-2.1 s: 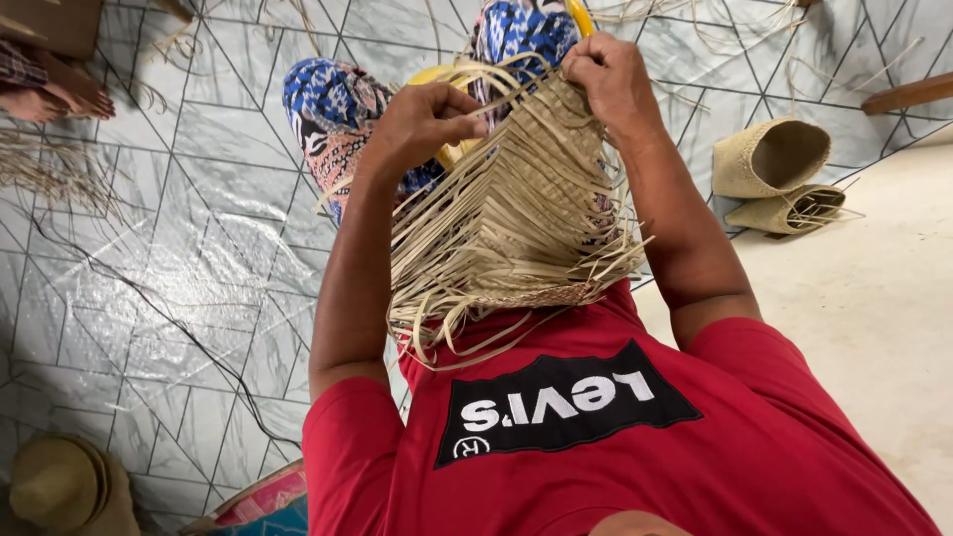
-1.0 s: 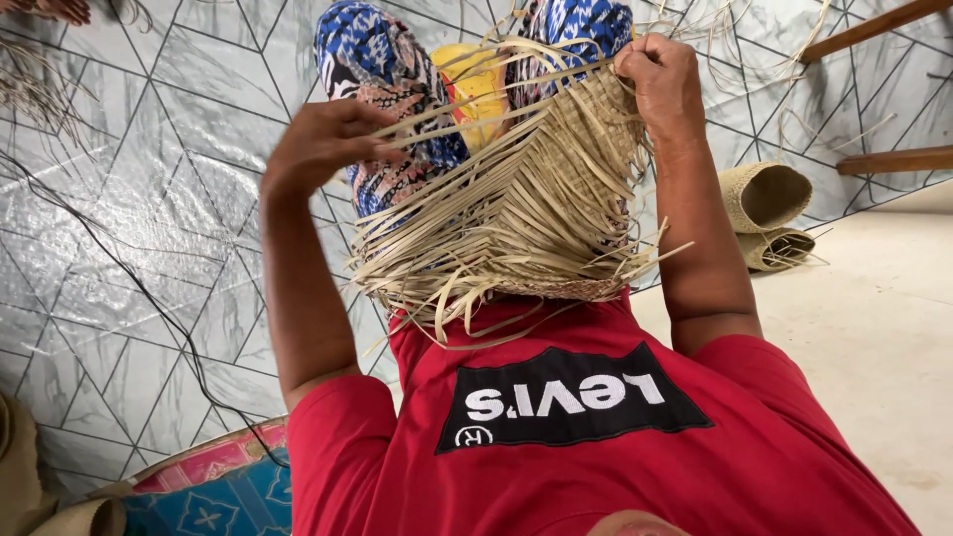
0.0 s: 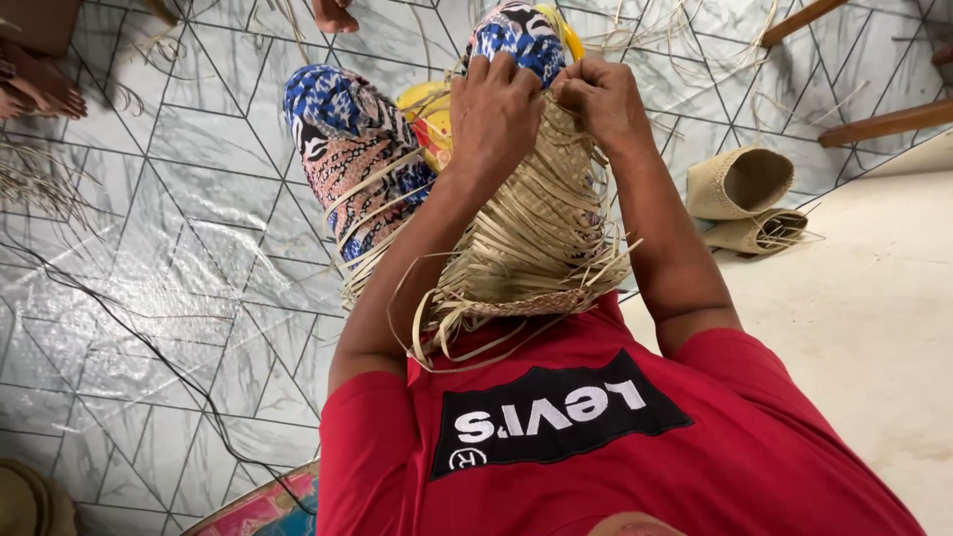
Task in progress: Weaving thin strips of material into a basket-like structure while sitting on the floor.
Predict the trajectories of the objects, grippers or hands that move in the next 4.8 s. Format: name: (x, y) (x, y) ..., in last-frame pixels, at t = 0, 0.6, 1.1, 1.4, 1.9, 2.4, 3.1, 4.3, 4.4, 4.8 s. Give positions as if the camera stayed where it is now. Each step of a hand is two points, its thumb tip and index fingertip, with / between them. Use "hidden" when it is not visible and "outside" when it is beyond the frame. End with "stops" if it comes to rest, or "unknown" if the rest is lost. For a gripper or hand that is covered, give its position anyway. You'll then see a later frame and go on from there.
left hand: (537, 93)/(529, 88) (535, 86)/(530, 93) (535, 89)/(525, 93) (565, 90)/(560, 89) (542, 108)/(546, 94) (536, 112)/(541, 94) (536, 113)/(542, 98) (500, 99)/(487, 110) (494, 117)/(482, 133) (504, 115)/(490, 128)

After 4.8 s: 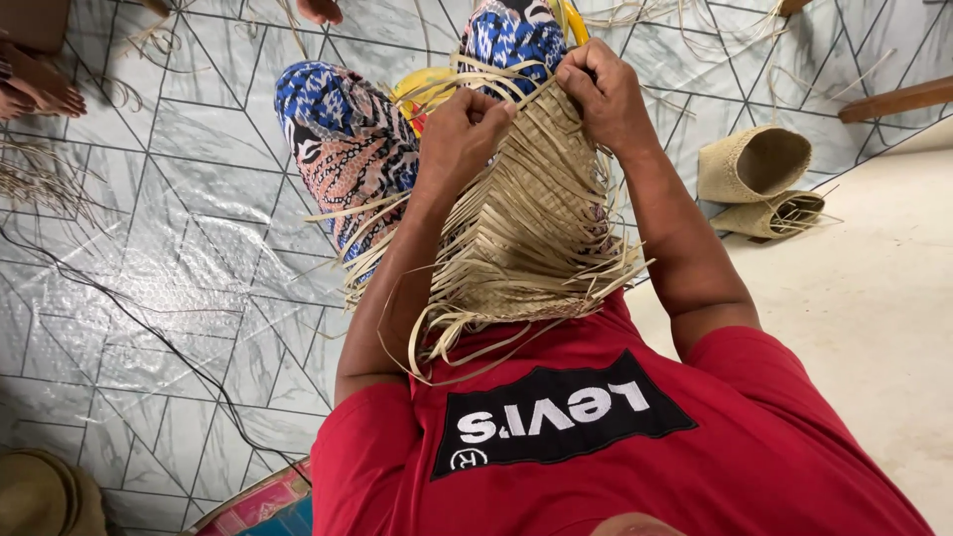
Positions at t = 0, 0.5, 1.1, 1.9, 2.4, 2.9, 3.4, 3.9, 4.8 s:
partly woven straw basket with loose strips: (529, 208) (534, 205) (535, 203) (536, 209) (524, 215) (530, 212) (500, 236) (499, 233) (509, 223)
left hand: (509, 109)/(494, 122) (510, 117)/(507, 123) (512, 117)/(509, 124) (512, 121)/(514, 118) (510, 127)/(513, 115) (506, 136)/(510, 120) (248, 252)/(245, 240) (232, 259)/(215, 244) (413, 152)/(400, 149)
right hand: (560, 73)/(562, 83) (585, 59)/(568, 76) (564, 66)/(565, 74) (565, 81)/(579, 84) (528, 127)/(537, 134) (534, 103)/(551, 100) (531, 110)/(550, 109) (535, 103)/(546, 98) (524, 102)/(543, 101)

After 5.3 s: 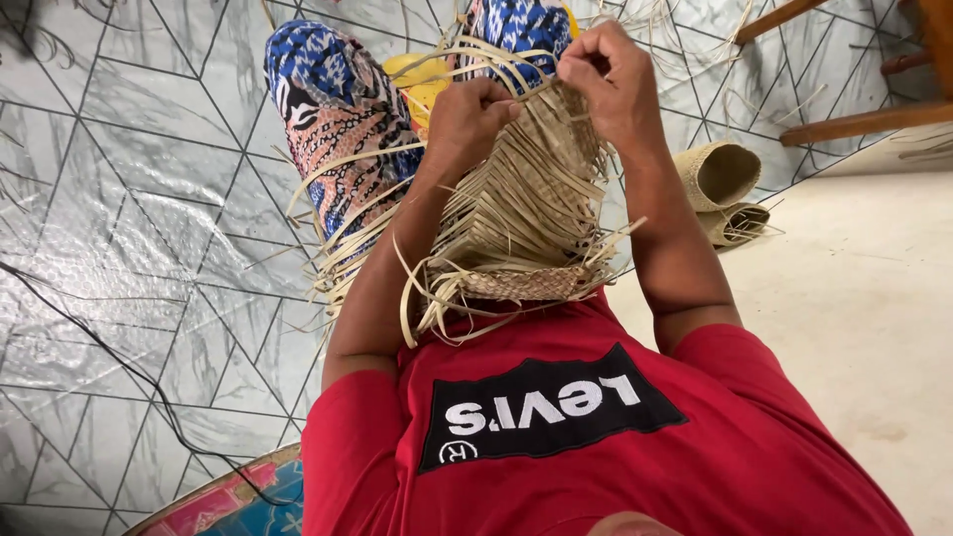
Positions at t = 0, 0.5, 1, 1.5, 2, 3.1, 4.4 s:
partly woven straw basket with loose strips: (529, 197) (522, 202) (515, 203) (531, 209) (537, 205) (553, 212) (533, 211)
left hand: (517, 109)/(510, 111) (512, 110)/(512, 106) (506, 98)/(504, 104) (511, 103)/(507, 107) (515, 111)/(510, 113) (552, 89)/(540, 100) (492, 137)/(483, 140)
right hand: (560, 66)/(569, 68) (520, 84)/(526, 80) (525, 110)/(533, 118) (518, 143)/(527, 149) (594, 85)/(586, 71) (585, 104)/(594, 69) (561, 104)/(558, 95)

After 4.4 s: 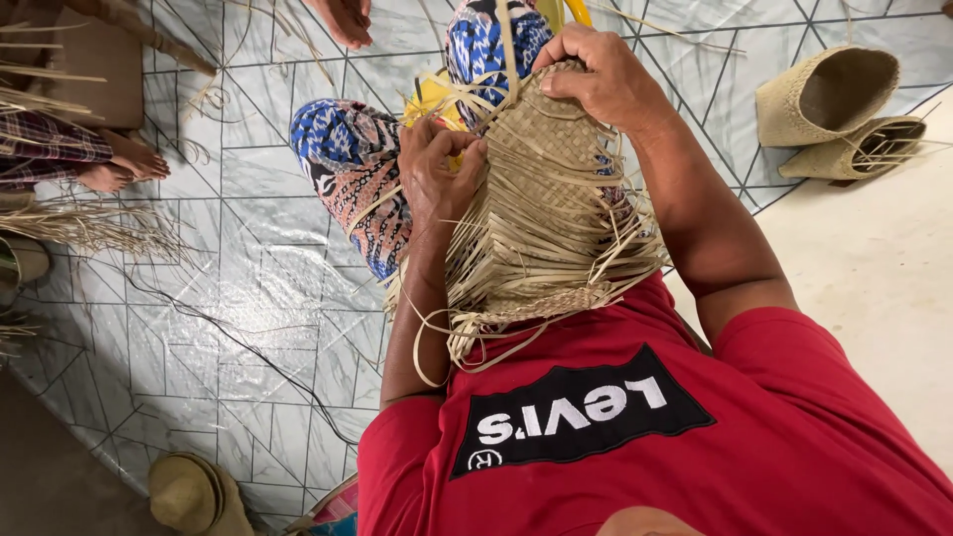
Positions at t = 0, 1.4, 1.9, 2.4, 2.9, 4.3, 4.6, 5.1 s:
partly woven straw basket with loose strips: (543, 205) (543, 203) (546, 198) (544, 198) (546, 196) (565, 219) (563, 210) (525, 199)
left hand: (481, 146)/(474, 151) (482, 149)/(475, 151) (478, 158)/(468, 167) (471, 122)/(470, 124) (498, 135)/(488, 134) (590, 229)/(599, 215) (583, 213)/(601, 192) (472, 129)/(467, 126)
right hand: (547, 84)/(543, 75) (557, 88)/(547, 74) (551, 77)/(546, 70) (547, 72)/(543, 52) (561, 89)/(556, 68) (637, 119)/(611, 5) (626, 101)/outside (886, 2)/outside

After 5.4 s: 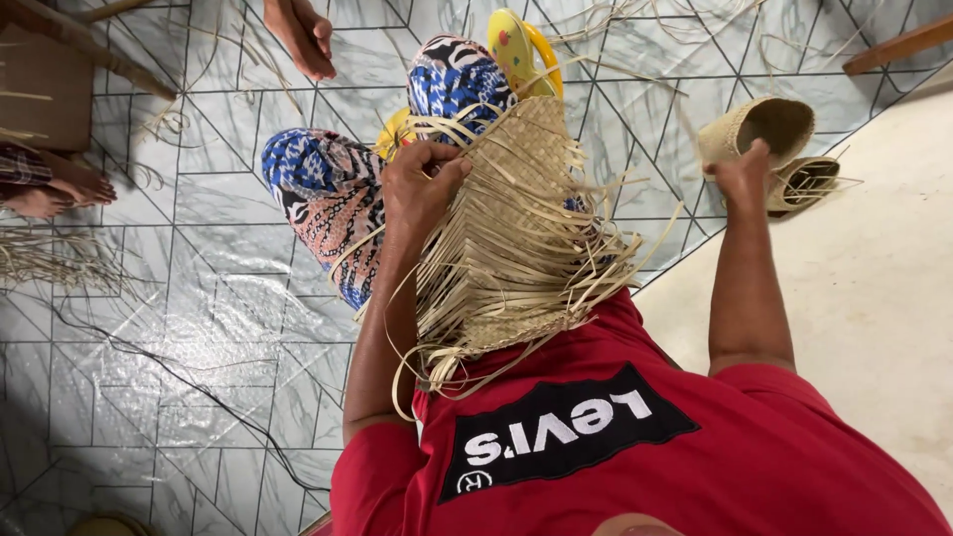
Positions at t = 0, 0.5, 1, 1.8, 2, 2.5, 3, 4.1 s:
left hand: (468, 171)/(456, 159) (468, 168)/(463, 162) (462, 158)/(453, 172) (460, 149)/(456, 157) (459, 153)/(458, 156) (458, 146)/(459, 147) (457, 142)/(452, 154) (462, 139)/(465, 148)
right hand: (704, 173)/(750, 144) (516, 126)/(519, 103) (505, 99)/(515, 109) (490, 127)/(477, 146) (483, 139)/(479, 131) (477, 121)/(474, 121) (449, 142)/(456, 136) (506, 150)/(504, 149)

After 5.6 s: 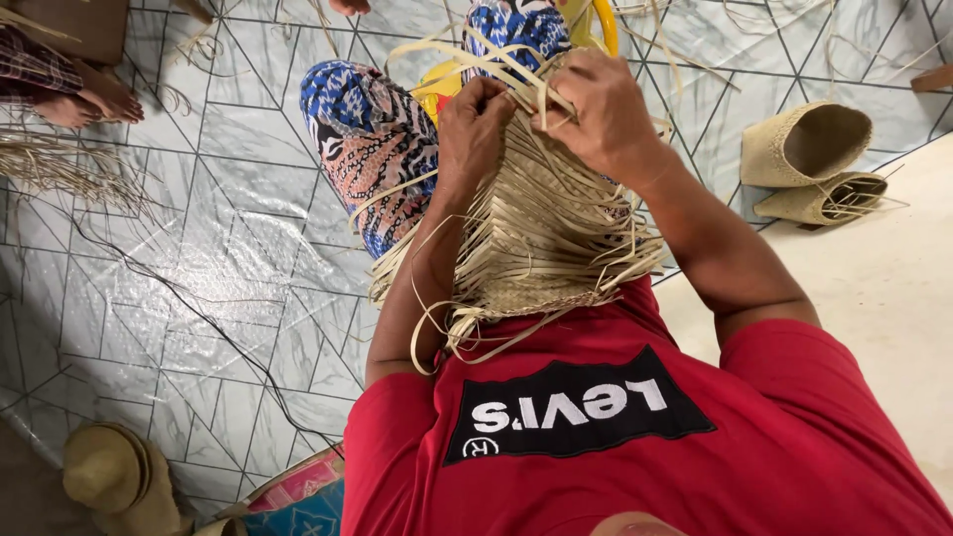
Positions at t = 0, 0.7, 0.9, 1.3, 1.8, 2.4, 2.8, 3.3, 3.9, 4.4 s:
left hand: (508, 103)/(510, 107) (510, 96)/(510, 102) (520, 96)/(512, 97) (516, 92)/(512, 107) (515, 94)/(507, 106) (527, 112)/(520, 117) (525, 109)/(521, 112) (526, 104)/(519, 115) (517, 95)/(514, 100) (524, 93)/(525, 95)
right hand: (535, 121)/(550, 99) (543, 108)/(549, 99) (536, 124)/(545, 103) (582, 99)/(575, 88) (547, 116)/(552, 116) (539, 88)/(528, 84) (524, 82)/(541, 67) (492, 74)/(496, 65) (561, 145)/(565, 115) (540, 113)/(555, 95)

